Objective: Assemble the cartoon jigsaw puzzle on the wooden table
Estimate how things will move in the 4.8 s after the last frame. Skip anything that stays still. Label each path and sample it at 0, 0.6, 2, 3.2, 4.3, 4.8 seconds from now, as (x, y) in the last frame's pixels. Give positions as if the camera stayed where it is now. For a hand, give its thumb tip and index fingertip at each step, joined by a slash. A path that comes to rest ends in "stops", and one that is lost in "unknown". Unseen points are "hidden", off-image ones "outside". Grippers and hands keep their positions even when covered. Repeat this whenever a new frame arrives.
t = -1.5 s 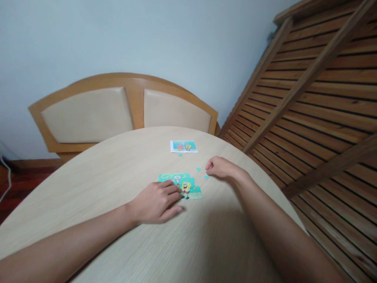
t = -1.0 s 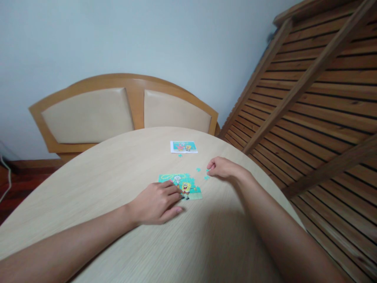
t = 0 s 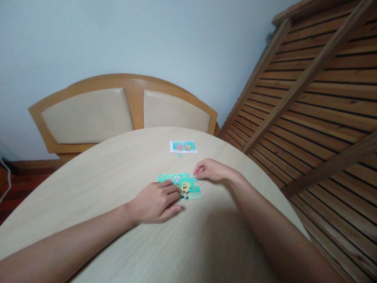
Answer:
small turquoise puzzle piece: hidden hidden (204, 179) (196, 179) (193, 180) hidden
left hand: (183, 208)/(180, 203) (183, 208)/(182, 202) (182, 208)/(180, 203) (182, 217)/(185, 208) (183, 215)/(186, 207) (183, 211)/(179, 206)
right hand: (196, 179)/(194, 177) (196, 179)/(194, 177) (206, 181)/(206, 177) (200, 180)/(195, 180) (200, 169)/(196, 166) (185, 163)/(181, 155)

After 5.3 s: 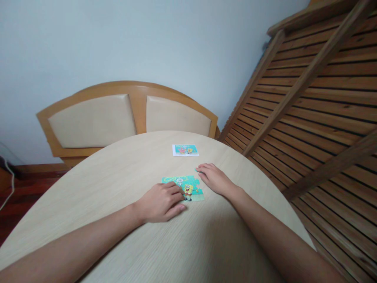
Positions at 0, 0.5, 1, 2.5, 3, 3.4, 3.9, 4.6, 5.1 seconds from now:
small turquoise puzzle piece: (197, 169) (206, 179) (207, 181) (198, 183) (197, 182) (197, 182) hidden hidden hidden
small turquoise puzzle piece: (196, 168) (212, 178) (211, 179) hidden hidden (210, 180) (210, 182) stops
right hand: (199, 174)/(195, 171) (207, 180)/(204, 178) (207, 181)/(206, 180) (197, 184)/(196, 186) (202, 183)/(198, 184) (212, 178)/(211, 179) (212, 178)/(213, 181) (210, 184)/(208, 183) (211, 185)/(207, 184)

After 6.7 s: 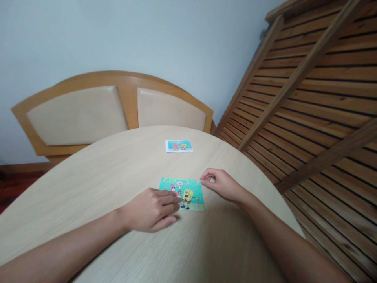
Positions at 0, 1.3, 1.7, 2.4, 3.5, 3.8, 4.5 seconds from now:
cartoon jigsaw puzzle: (181, 194) (181, 194) (181, 194) (180, 188) (211, 168) (210, 156) (210, 151)
left hand: (177, 219)/(183, 210) (177, 219)/(183, 211) (178, 218)/(184, 211) (174, 198)/(178, 180) (170, 186)/(168, 171) (170, 187)/(169, 172) (173, 190)/(172, 171)
right hand: (201, 181)/(201, 182) (197, 180)/(198, 182) (198, 181)/(199, 184) (184, 202)/(188, 180) (199, 178)/(203, 167) (198, 163)/(204, 156) (196, 163)/(202, 150)

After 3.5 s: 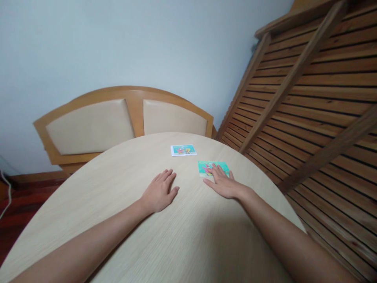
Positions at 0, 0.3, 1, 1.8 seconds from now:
cartoon jigsaw puzzle: (214, 169) (212, 159) (212, 154) (213, 156)
right hand: (203, 179)/(207, 169) (202, 166)/(207, 159) (200, 165)/(205, 153) (196, 197)/(197, 176)

